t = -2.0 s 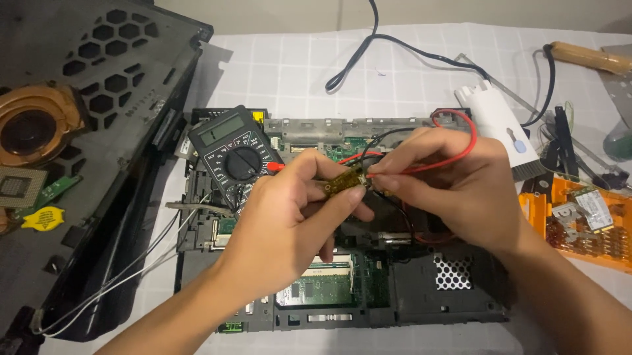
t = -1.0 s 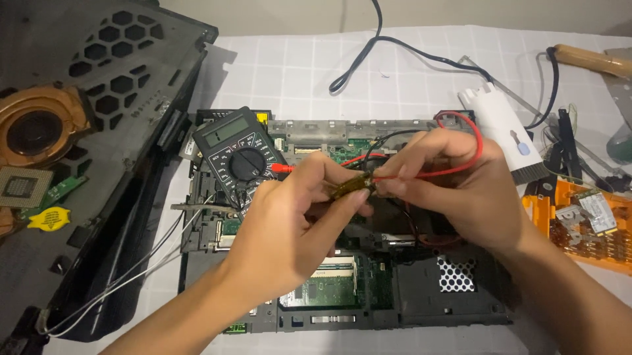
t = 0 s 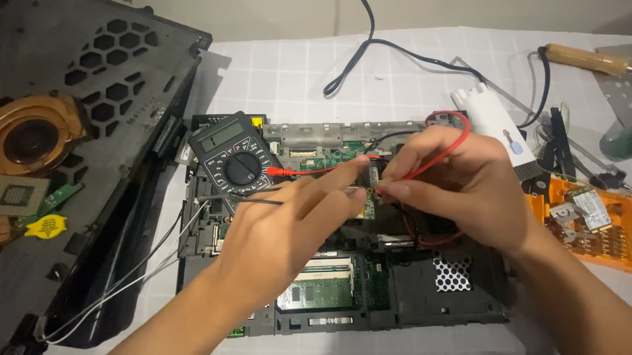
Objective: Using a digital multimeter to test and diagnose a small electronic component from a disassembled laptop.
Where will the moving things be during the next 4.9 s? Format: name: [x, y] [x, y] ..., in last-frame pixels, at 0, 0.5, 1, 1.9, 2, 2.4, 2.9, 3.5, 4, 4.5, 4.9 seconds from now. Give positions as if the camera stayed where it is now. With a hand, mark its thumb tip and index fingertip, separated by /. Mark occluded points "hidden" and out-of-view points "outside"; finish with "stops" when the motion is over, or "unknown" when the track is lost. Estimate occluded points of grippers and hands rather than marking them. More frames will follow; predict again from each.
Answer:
left hand: [327, 206]/[347, 201] [333, 196]/[355, 190] [339, 194]/[355, 192] [336, 192]/[354, 191] [338, 191]/[352, 193] [337, 192]/[357, 192] [333, 192]/[353, 191] [336, 190]/[356, 190] [341, 191]/[357, 192] [331, 186]/[353, 192] [334, 184]/[351, 191]

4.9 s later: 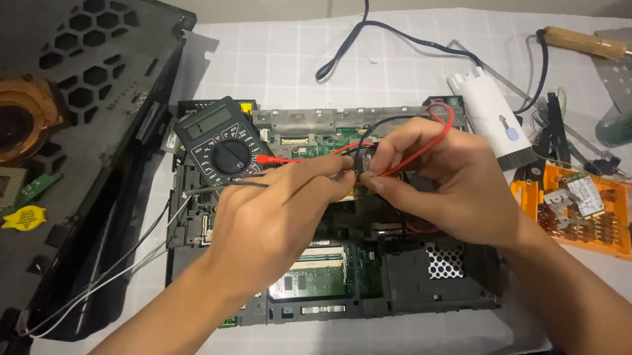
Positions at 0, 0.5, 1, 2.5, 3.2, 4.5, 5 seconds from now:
red multimeter test lead: [432, 143] [432, 144] [430, 149] [438, 161] [437, 151] [437, 133] [435, 134]
left hand: [323, 174]/[341, 181] [302, 175]/[341, 181] [305, 175]/[341, 179] [316, 170]/[340, 177] [315, 167]/[341, 176] [322, 164]/[344, 176] [319, 165]/[344, 176]
right hand: [373, 181]/[376, 169] [373, 184]/[376, 172] [372, 186]/[374, 174] [375, 183]/[375, 164] [378, 184]/[380, 158] [385, 171]/[386, 166] [376, 172]/[379, 168]

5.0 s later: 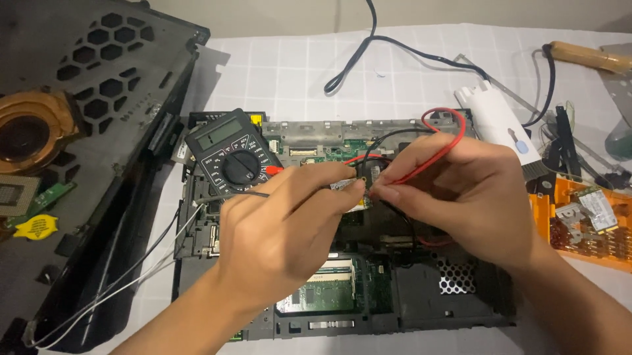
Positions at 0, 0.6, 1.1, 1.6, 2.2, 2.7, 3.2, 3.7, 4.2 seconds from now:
red multimeter test lead: [442, 153] [440, 156] [422, 144] [420, 141] [433, 145] [439, 147] [441, 147] [438, 147] [426, 144]

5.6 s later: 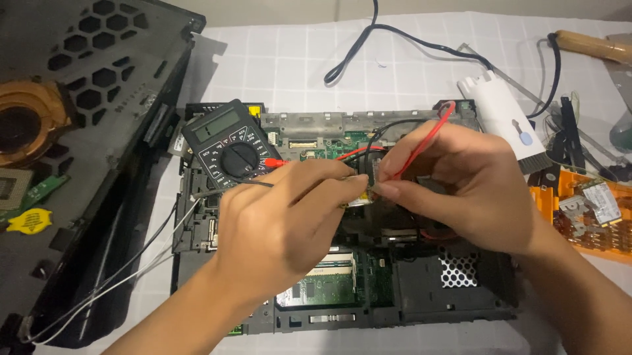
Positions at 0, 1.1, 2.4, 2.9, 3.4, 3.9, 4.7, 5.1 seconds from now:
small yellow circuit board: [359, 196] [332, 173] [338, 183] [322, 165] [330, 178] [337, 185] [354, 213] [355, 216]
red multimeter test lead: [430, 135] [460, 135] [457, 160] [466, 170] [482, 197] [539, 201] [479, 121] [477, 122]
black multimeter probe: [410, 264] [410, 264] [410, 264] [410, 264] [410, 264] [428, 286] [409, 162] [403, 163]
left hand: [318, 178]/[355, 184] [350, 182]/[353, 175] [359, 197]/[341, 201] [342, 177]/[324, 184] [345, 188]/[331, 190] [351, 195]/[346, 200] [368, 219]/[371, 212] [374, 225]/[370, 219]
right hand: [386, 188]/[388, 173] [389, 170]/[403, 158] [384, 180]/[389, 177] [417, 205]/[387, 224] [434, 307]/[401, 269] [469, 314]/[454, 295] [410, 144]/[412, 136] [404, 148]/[418, 138]

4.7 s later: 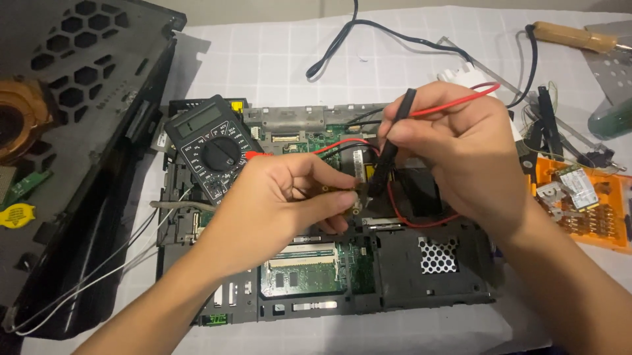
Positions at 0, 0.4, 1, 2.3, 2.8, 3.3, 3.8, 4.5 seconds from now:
small yellow circuit board: [339, 195] [340, 198] [331, 194] [330, 207] [310, 169] [300, 165] stops
red multimeter test lead: [454, 103] [453, 104] [453, 111] [447, 170] [436, 173] [419, 179] [417, 183] [419, 173]
black multimeter probe: [391, 146] [386, 147] [377, 147] [337, 121] [328, 102] [332, 99] [335, 100] [329, 99]
left hand: [352, 200]/[355, 194] [358, 206]/[355, 201] [361, 206]/[356, 191] [342, 185]/[336, 194] [332, 162]/[330, 146] stops
right hand: [391, 128]/[393, 120] [385, 131]/[399, 123] [374, 134]/[390, 117] [365, 196]/[361, 192] [358, 182]/[356, 179] [348, 183]/[347, 182] [345, 183]/[346, 188] [350, 175]/[351, 185]

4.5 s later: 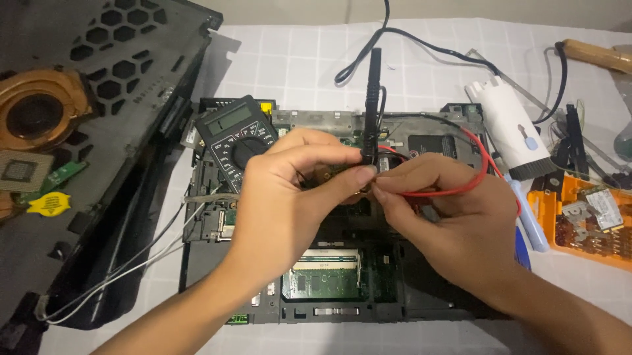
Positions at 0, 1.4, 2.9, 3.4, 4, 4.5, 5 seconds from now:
small yellow circuit board: [338, 177] [341, 172] [337, 227] [345, 228] [354, 186] [356, 168] [358, 151]
red multimeter test lead: [456, 190] [461, 193] [476, 196] [458, 188] [454, 179] [451, 195] [469, 192]
black multimeter probe: [372, 112] [375, 123] [316, 111] [334, 118] [298, 108] [294, 151] [270, 134]
left hand: [368, 175]/[365, 161] [368, 172]/[368, 160] [337, 199]/[347, 185] [351, 204]/[361, 180] [351, 165]/[357, 146] [339, 162]/[330, 160] [340, 153]/[331, 147]
right hand: [383, 188]/[385, 198] [384, 192]/[385, 193] [368, 218]/[368, 215] [381, 219]/[387, 215] [374, 204]/[378, 196] [362, 189]/[360, 185] [375, 178]/[377, 172]

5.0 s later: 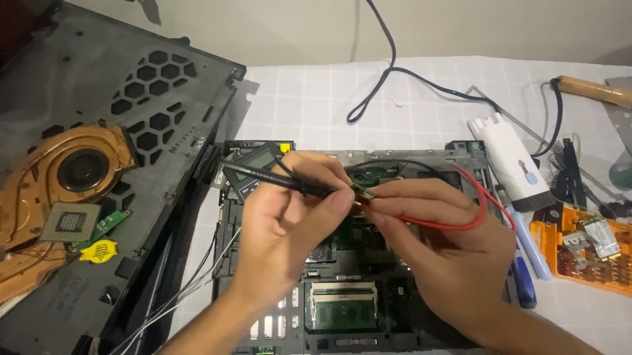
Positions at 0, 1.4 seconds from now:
red multimeter test lead: [456, 227] [471, 261]
black multimeter probe: [286, 181] [288, 204]
left hand: [346, 197]/[338, 190] [356, 212]/[344, 201]

